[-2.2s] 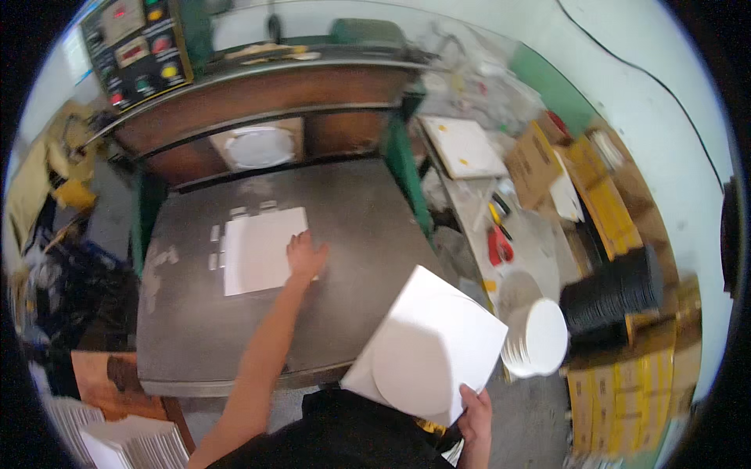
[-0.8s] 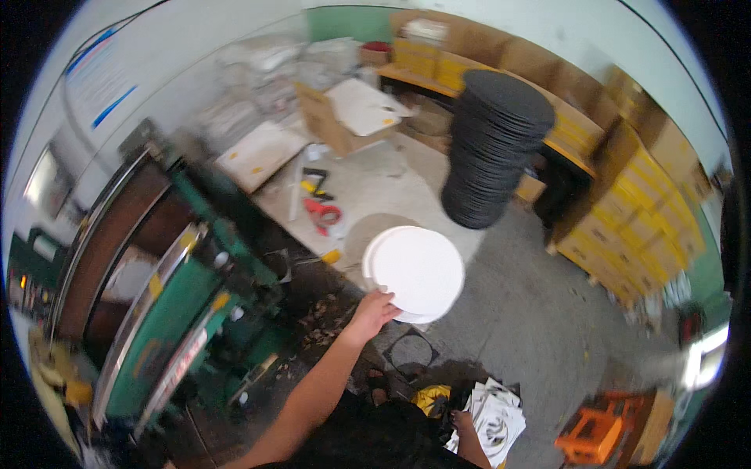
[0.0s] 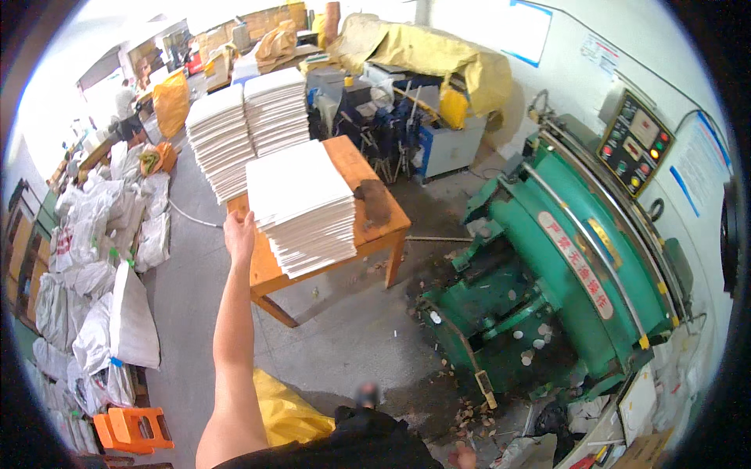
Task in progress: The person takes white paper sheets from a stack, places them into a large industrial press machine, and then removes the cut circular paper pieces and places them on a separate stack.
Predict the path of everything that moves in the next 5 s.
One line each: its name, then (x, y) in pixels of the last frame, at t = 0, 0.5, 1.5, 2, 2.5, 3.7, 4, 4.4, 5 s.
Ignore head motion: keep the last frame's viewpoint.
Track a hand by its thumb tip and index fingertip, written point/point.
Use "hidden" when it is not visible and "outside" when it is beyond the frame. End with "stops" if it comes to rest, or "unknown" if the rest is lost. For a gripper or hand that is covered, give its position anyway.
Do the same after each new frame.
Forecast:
white paper sheet with round cut: hidden hidden (551, 299) (564, 307) (548, 303) outside outside outside outside
white paper offcut frame: hidden hidden hidden hidden hidden (624, 445) (593, 444) (587, 446) hidden
white paper sheet: (298, 184) (291, 187) (478, 344) (520, 327) (501, 337) (591, 407) outside outside outside
left hand: (248, 213)/(239, 214) (255, 228)/(259, 229) (418, 346)/(419, 341) (478, 334)/(476, 338) (450, 345)/(448, 346) (573, 386)/(586, 389) (555, 442)/(544, 449) (558, 436)/(547, 449) (539, 438)/(526, 450)
right hand: (453, 450)/(455, 449) (449, 428)/(445, 432) (563, 325)/(558, 329) (569, 329)/(566, 328) (551, 324)/(551, 326) outside outside outside unknown

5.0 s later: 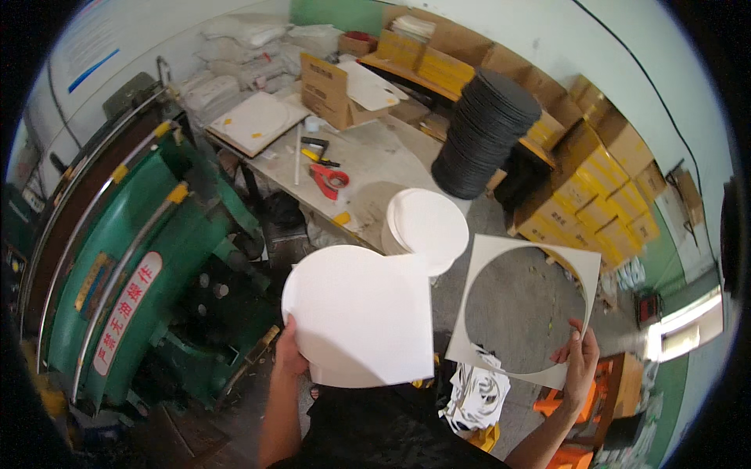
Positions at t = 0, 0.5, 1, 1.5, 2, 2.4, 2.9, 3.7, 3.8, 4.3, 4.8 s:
white paper sheet with round cut: (350, 311) (388, 336) (312, 360) (292, 379) (295, 345) (285, 307) (246, 295) (278, 289) (248, 269) (442, 186) (448, 197)
white paper offcut frame: (523, 310) (457, 408) hidden hidden hidden hidden hidden hidden hidden hidden hidden
white paper sheet: (405, 346) (400, 354) (382, 303) (279, 330) (234, 316) (163, 346) (138, 324) (149, 312) stops
left hand: (290, 315)/(310, 309) (277, 330)/(300, 322) (276, 347)/(292, 340) (302, 382)/(309, 379) (258, 362)/(263, 349) (188, 359)/(176, 357) (173, 340)/(170, 341) (219, 277)/(233, 268) (265, 303)/(279, 294) (356, 243)/(358, 239) (387, 223)/(389, 225)
right hand: (577, 333)/(572, 323) (438, 405)/(442, 407) (381, 319)/(389, 302) (386, 342)/(379, 336) (365, 318)/(357, 303) (356, 284)/(350, 271) (333, 288)/(334, 282) (371, 305)/(372, 294) (381, 309)/(379, 302) (442, 264)/(439, 266) (453, 239)/(459, 240)

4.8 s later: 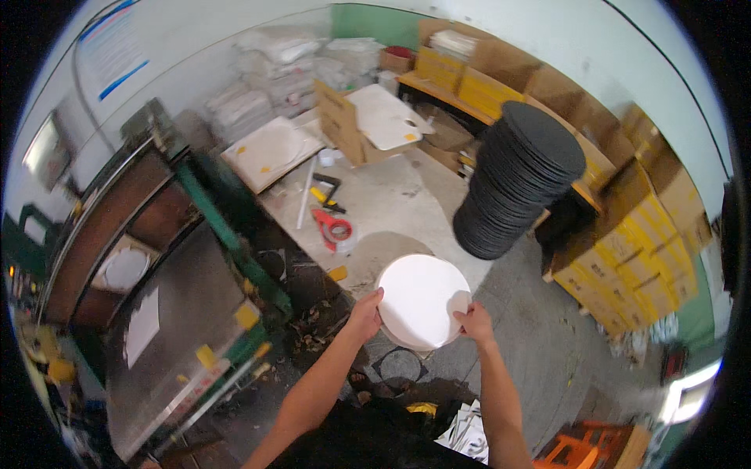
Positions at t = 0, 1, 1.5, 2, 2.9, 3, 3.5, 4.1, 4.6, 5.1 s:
white paper sheet: (142, 327) hidden hidden hidden (146, 331) (133, 318) (222, 308) (243, 371) (314, 363) (434, 303)
white paper offcut frame: hidden hidden hidden hidden hidden hidden hidden (310, 327) (377, 401) (516, 462)
white paper sheet: hidden hidden hidden hidden (187, 413) (175, 391) (157, 341) stops
right hand: (457, 314)/(465, 313) (254, 363)/(262, 352) (279, 406)/(281, 401) (208, 457)/(206, 445) (168, 313)/(171, 313) (166, 304)/(168, 305) (272, 308)/(275, 298) (305, 396)/(311, 385) (409, 422)/(405, 418) (485, 465)/(500, 461)

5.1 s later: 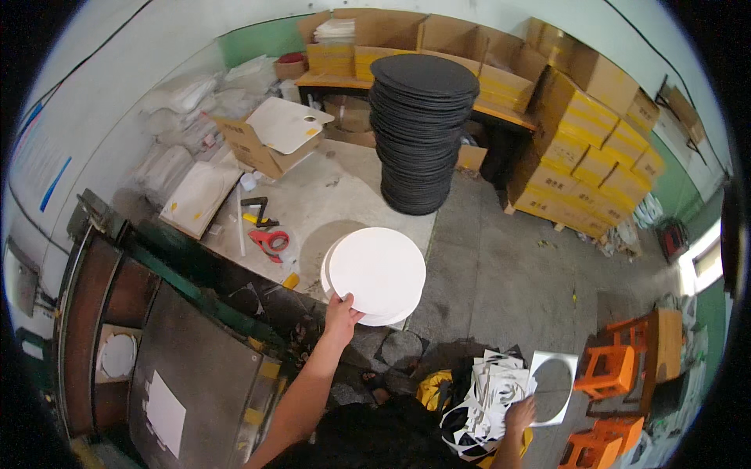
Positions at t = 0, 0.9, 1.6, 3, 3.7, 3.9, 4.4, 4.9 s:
white paper sheet: (165, 413) hidden hidden (174, 403) (194, 335) (228, 348) (278, 382) (312, 341)
white paper offcut frame: hidden hidden hidden hidden (202, 378) (227, 390) (255, 424) (409, 388)
white paper sheet: hidden hidden hidden outside (163, 414) (160, 415) (154, 419) (164, 414)
left hand: (351, 293)/(350, 287) outside unknown
right hand: (520, 405)/(533, 396) (356, 369)/(359, 365) (332, 397)/(338, 394) (178, 382)/(182, 378) (213, 322)/(215, 313) (247, 340)/(249, 323) (304, 407)/(308, 387) (450, 389)/(443, 388)

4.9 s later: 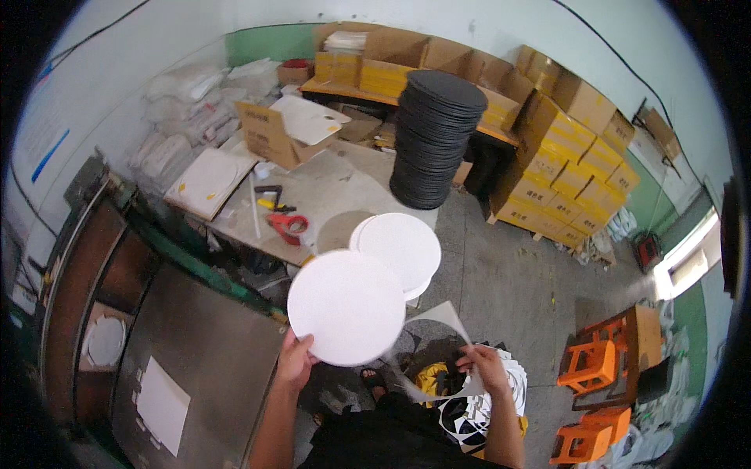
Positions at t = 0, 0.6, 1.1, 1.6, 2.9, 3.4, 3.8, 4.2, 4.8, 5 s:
white paper sheet: (346, 307) (395, 250) (389, 247) stops
white paper offcut frame: (432, 354) (481, 395) hidden hidden hidden hidden hidden hidden hidden hidden
white paper sheet: (163, 405) (163, 405) hidden hidden hidden (164, 410) (152, 400) (196, 332) (256, 379) (288, 370)
white paper sheet: hidden hidden hidden hidden outside outside (230, 462) (167, 410) (165, 407) (161, 406)
left hand: (313, 338)/(310, 318) (366, 271)/(360, 264) (279, 393)/(273, 390) unknown
right hand: (470, 350)/(462, 352) (467, 405)/(471, 399) (410, 344)/(410, 346) (327, 365)/(328, 363) (194, 414)/(174, 401) (173, 382)/(180, 380) (160, 376)/(159, 376) (227, 311)/(226, 305) (301, 370)/(297, 364) (337, 377)/(332, 365)

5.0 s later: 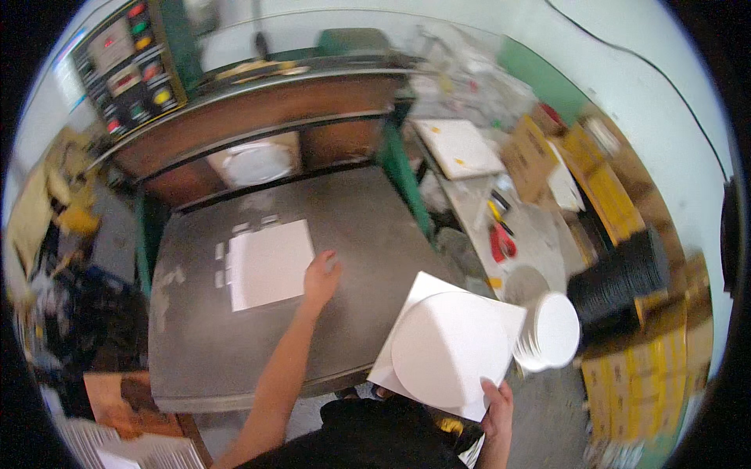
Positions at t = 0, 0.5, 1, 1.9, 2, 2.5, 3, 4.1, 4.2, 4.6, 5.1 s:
white paper sheet: (449, 348) (471, 350) (521, 336) (558, 329) stops
white paper offcut frame: (425, 285) (438, 292) (481, 390) hidden hidden hidden hidden hidden hidden hidden hidden
white paper sheet: (272, 264) (272, 264) (272, 264) hidden hidden hidden hidden (269, 257) (271, 241) (401, 223) (435, 314)
white paper sheet: hidden hidden hidden hidden hidden outside outside (306, 378) (304, 344) (271, 267) (270, 266)
left hand: (339, 263)/(333, 252) (409, 348)/(409, 335) (483, 337)/(478, 323) (524, 338)/(518, 328) (492, 344)/(488, 340) outside unknown
right hand: (486, 384)/(485, 372) (496, 381)/(491, 372) (503, 405)/(493, 402) (460, 430)/(452, 433) (464, 408)/(457, 410) (424, 371)/(423, 371) (393, 388)/(394, 386) (299, 243)/(299, 243) (309, 231)/(306, 230) (448, 246)/(443, 237) (487, 334)/(493, 314)

